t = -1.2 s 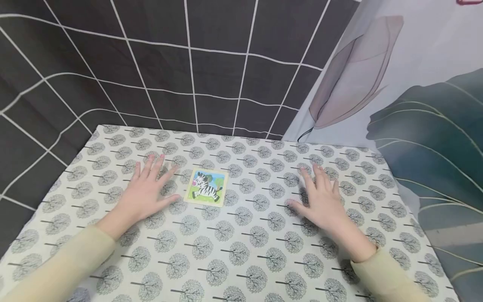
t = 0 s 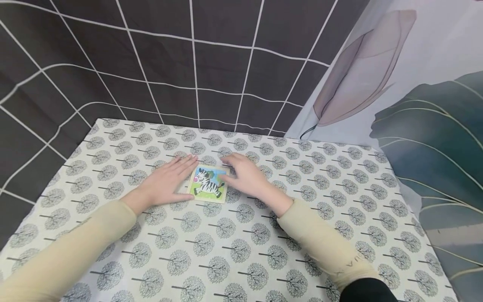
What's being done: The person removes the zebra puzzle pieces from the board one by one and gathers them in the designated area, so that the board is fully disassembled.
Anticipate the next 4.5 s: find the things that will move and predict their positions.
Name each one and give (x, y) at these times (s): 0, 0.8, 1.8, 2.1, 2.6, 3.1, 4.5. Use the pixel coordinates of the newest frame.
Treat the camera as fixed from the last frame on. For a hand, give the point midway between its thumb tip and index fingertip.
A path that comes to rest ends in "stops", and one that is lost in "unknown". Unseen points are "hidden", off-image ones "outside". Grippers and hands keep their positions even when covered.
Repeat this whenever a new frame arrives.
blue puzzle piece with zebra ear: (202, 172) (201, 171) (201, 170) (212, 161) (239, 168) (248, 173) hidden
right hand: (222, 168) (204, 171) (204, 165) (218, 157) (245, 162) (255, 167) (217, 169)

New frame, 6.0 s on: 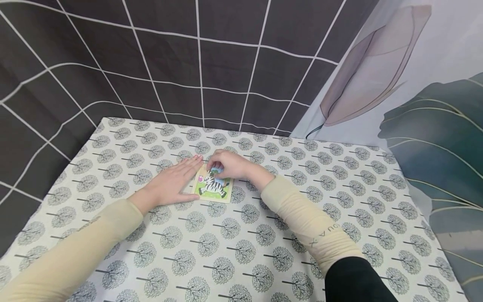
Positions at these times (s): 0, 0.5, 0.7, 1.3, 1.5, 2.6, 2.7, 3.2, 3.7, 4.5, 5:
puzzle piece with sky and zebra mane: (216, 170) (216, 170) (215, 170) (215, 171) (214, 171) (216, 172) (221, 170) (256, 168) (276, 175) stops
right hand: (213, 174) (214, 173) (214, 174) (215, 173) (215, 173) (217, 168) (221, 166) (258, 165) (278, 171) (275, 167) (248, 167)

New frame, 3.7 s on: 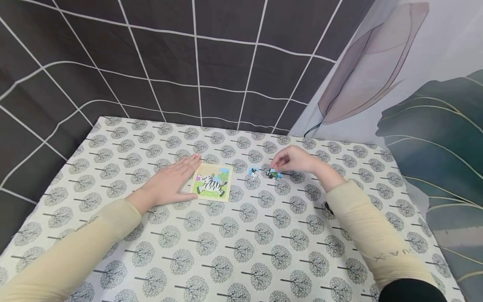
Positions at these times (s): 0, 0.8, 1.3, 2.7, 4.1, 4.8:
puzzle piece with sky and green tree: (224, 174) (224, 174) (224, 174) (224, 172) (237, 166) (279, 172)
right hand: (277, 170) (274, 166) (247, 166) (225, 174) (241, 162) (284, 167)

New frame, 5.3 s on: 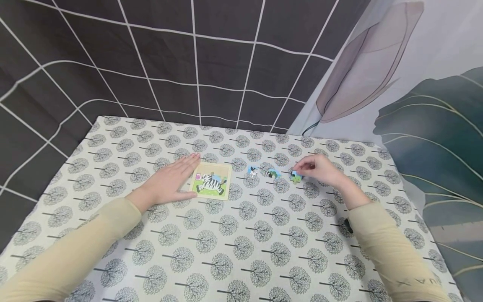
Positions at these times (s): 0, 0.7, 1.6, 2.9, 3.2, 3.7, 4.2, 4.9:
right hand: (300, 172) (298, 172) (264, 159) (202, 175) (202, 177) (201, 178) (201, 178) (197, 180)

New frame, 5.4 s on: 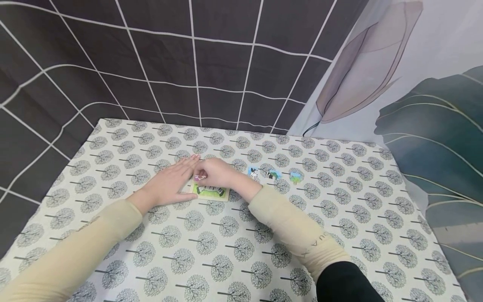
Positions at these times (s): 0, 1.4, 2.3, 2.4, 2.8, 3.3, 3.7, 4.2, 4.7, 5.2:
puzzle piece with pink zebra muzzle: (200, 177) (252, 186) stops
right hand: (198, 180) (254, 193) (252, 184) (251, 181) (238, 177) (217, 176) (214, 179) (213, 179) (213, 179) (210, 176)

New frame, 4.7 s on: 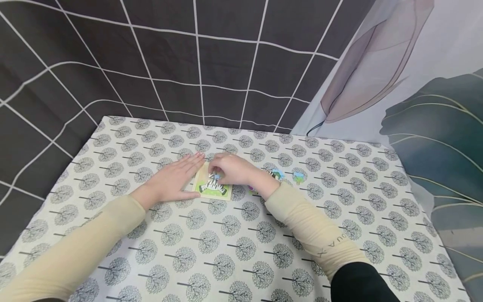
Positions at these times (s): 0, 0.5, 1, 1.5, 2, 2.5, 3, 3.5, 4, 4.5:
puzzle piece with zebra body stripes: (214, 180) (214, 180) (225, 175) (259, 178) (276, 191) stops
right hand: (215, 178) (212, 175) (230, 168) (265, 173) (281, 185) (281, 185) (279, 187) (277, 182) (257, 177) (237, 177)

